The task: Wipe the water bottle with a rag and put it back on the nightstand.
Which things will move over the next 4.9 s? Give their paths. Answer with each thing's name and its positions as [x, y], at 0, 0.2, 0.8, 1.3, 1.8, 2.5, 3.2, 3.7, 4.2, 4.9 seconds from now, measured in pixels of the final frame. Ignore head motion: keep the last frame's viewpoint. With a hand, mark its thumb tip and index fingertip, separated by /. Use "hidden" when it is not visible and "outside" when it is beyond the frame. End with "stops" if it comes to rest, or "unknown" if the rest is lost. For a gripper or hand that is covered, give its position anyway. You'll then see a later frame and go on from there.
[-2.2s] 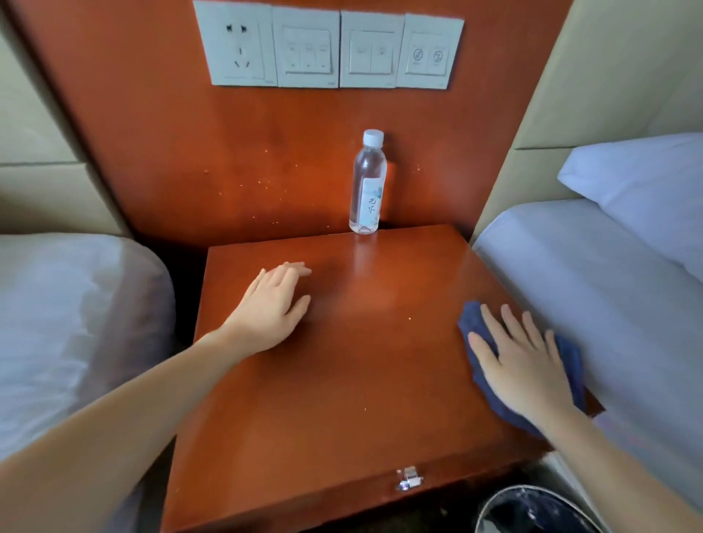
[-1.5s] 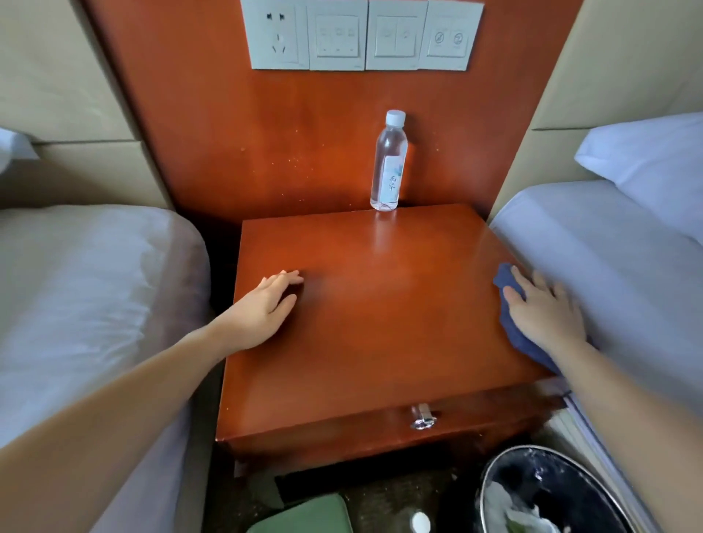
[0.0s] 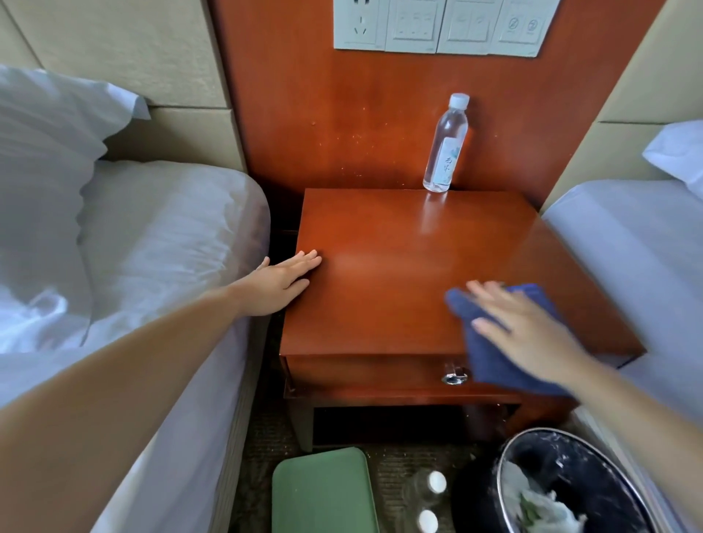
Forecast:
blue rag: [507, 336] [558, 306] [396, 315] [410, 346] [410, 346] [410, 346] [410, 346] [410, 346] [410, 346] [412, 306]
clear water bottle with white cap: [423, 523] [423, 523] [423, 523] [423, 523] [423, 523] [416, 528] [414, 485] [411, 468] [371, 376] [330, 255]
left hand: [305, 279]/[320, 256] [305, 279]/[321, 255] [327, 309]/[329, 273] [404, 482]/[417, 420] outside/[406, 503] outside/[405, 489] outside/[407, 484] outside/[403, 470] [386, 453]/[365, 395] [327, 265]/[313, 245]
right hand: [474, 319]/[467, 287] [526, 273]/[547, 262] [402, 302]/[409, 265] [506, 501]/[506, 440] outside outside/[430, 514] [436, 514]/[422, 478] [445, 512]/[424, 471] [387, 348]/[393, 294] [368, 313]/[396, 275]

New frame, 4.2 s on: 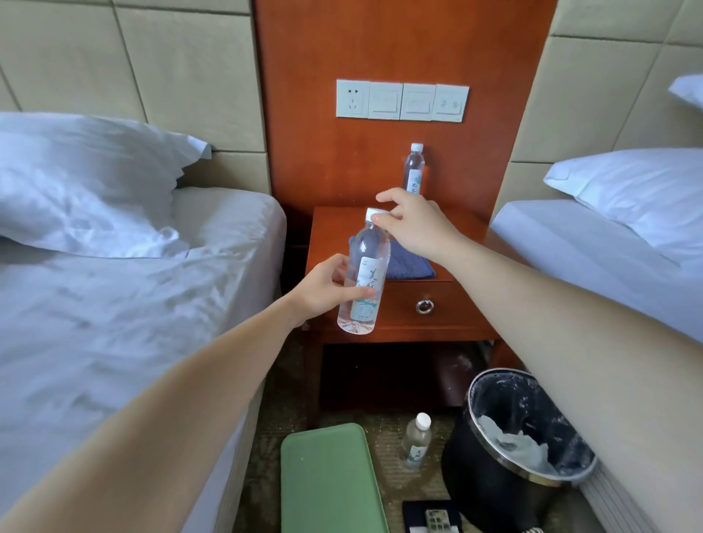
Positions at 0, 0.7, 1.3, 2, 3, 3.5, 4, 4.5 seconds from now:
blue rag: [402, 262] [391, 254] [422, 228] [390, 224] [394, 231] [382, 239] stops
clear water bottle with white cap: [365, 273] [335, 231] [393, 251] [383, 247] [382, 249] [385, 237] stops
left hand: [375, 289]/[362, 271] [336, 220]/[325, 215] [393, 241]/[382, 224] [363, 237]/[358, 227] [363, 248]/[355, 236] [366, 246]/[356, 238] [368, 251]/[358, 238] [364, 253]/[363, 230]
right hand: [372, 212]/[374, 198] [362, 257]/[380, 242] [423, 213]/[424, 215] [355, 220]/[354, 222] [375, 218]/[376, 221] [366, 219]/[372, 236] [367, 223]/[368, 232] [364, 219]/[366, 229]

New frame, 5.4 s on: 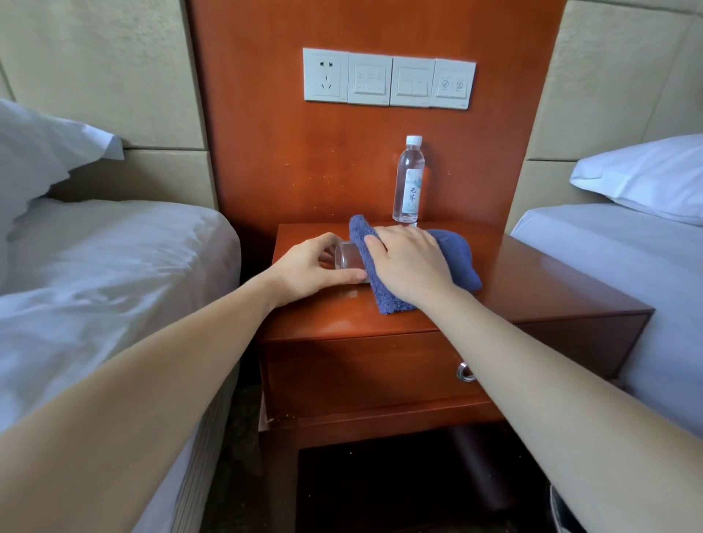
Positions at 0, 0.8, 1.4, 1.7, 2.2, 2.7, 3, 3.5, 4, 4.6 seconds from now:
blue rag: [412, 264] [447, 261] [468, 270] [469, 269] [455, 267] [456, 267] [442, 266] [430, 269] [418, 269] [470, 265]
clear water bottle with white cap: [384, 257] [402, 261] [415, 263] [412, 261] [409, 263] [408, 263] [397, 263] [396, 265] [402, 262] [410, 258]
left hand: [371, 276]/[353, 258] [369, 281]/[352, 260] [368, 287]/[354, 253] [370, 256]/[359, 261] [370, 284]/[357, 259] [364, 287]/[354, 256] [363, 287]/[353, 257] [372, 281]/[359, 266] [366, 293]/[356, 255] [372, 295]/[353, 254]
right hand: [376, 230]/[375, 245] [435, 223]/[431, 240] [465, 235]/[460, 245] [465, 234]/[459, 245] [446, 228]/[442, 245] [436, 228]/[434, 246] [412, 238]/[413, 233] [390, 237]/[394, 249] [369, 240]/[374, 240] [463, 228]/[459, 249]

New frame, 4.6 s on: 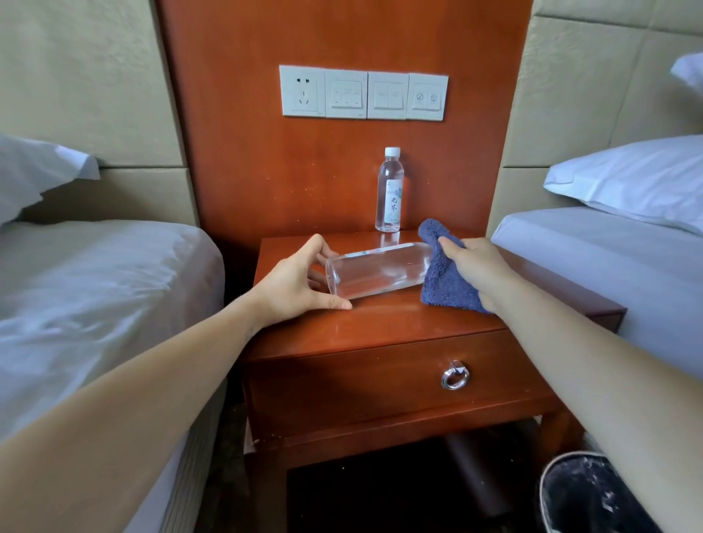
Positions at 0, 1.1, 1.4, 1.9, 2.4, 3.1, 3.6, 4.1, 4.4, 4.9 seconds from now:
blue rag: [450, 273] [346, 264] [338, 269] [353, 276] [368, 273] [382, 282] stops
clear water bottle with white cap: [390, 269] [307, 225] [299, 225] [302, 228] [321, 191] [338, 170] [362, 195] [365, 189] [367, 189] [373, 188]
left hand: [353, 307]/[334, 267] [316, 236]/[317, 246] [309, 238]/[315, 246] [317, 233]/[317, 242] [351, 227]/[320, 214] [355, 201]/[331, 188] [373, 220]/[353, 207] [375, 213]/[356, 202] [376, 215]/[357, 202] [383, 215]/[362, 201]
right hand: [442, 236]/[439, 257] [325, 247]/[332, 206] [313, 270]/[324, 207] [329, 267]/[335, 236] [362, 244]/[355, 247] [372, 228]/[379, 213] [408, 215]/[418, 203] [388, 219]/[409, 204] [387, 216]/[396, 203] [393, 217]/[405, 202]

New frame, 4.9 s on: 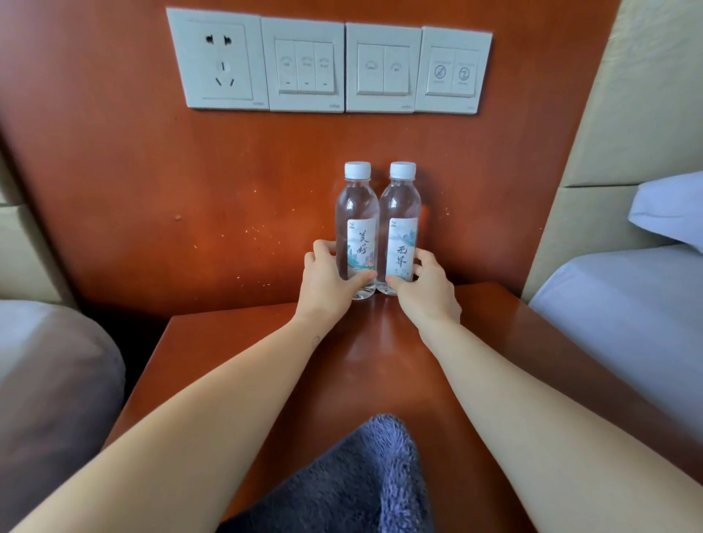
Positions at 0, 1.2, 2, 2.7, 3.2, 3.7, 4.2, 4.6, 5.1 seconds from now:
clear water bottle with white cap: [398, 229] [412, 243] stops
clear water bottle with white cap: [357, 231] [361, 257] stops
left hand: [374, 273]/[341, 245] [334, 324]/[276, 256] unknown
right hand: [391, 274]/[411, 247] [399, 323]/[410, 273] unknown

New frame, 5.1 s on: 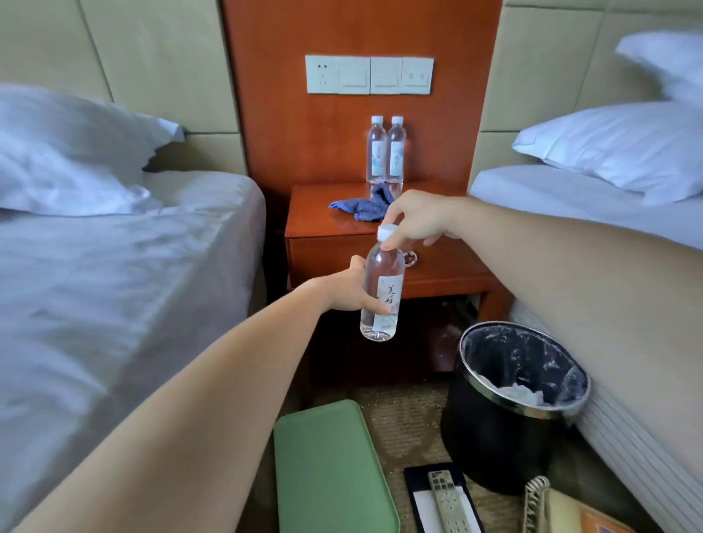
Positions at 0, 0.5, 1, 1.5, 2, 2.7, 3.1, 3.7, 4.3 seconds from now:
blue rag: [366, 204] [366, 204] [366, 204] [366, 204] [395, 164] [359, 179] [377, 164] [383, 155] [368, 181]
clear water bottle with white cap: [382, 285] [358, 208] [345, 185] [332, 180] [362, 173] [361, 172] [371, 175] [375, 185] [373, 170]
left hand: [391, 308]/[370, 268] [361, 226]/[344, 193] [342, 197]/[328, 170] [331, 195]/[319, 178] [357, 190]/[345, 177] [354, 198]/[347, 178] [367, 204]/[353, 173] [362, 198]/[361, 162] [350, 171]/[360, 169]
right hand: [380, 247]/[380, 237] [344, 144]/[346, 131] [331, 121]/[333, 110] [337, 154]/[349, 162] [396, 147]/[401, 148] [345, 158]/[354, 158] [369, 133]/[370, 134] [378, 129]/[379, 133] [374, 151]/[365, 166]

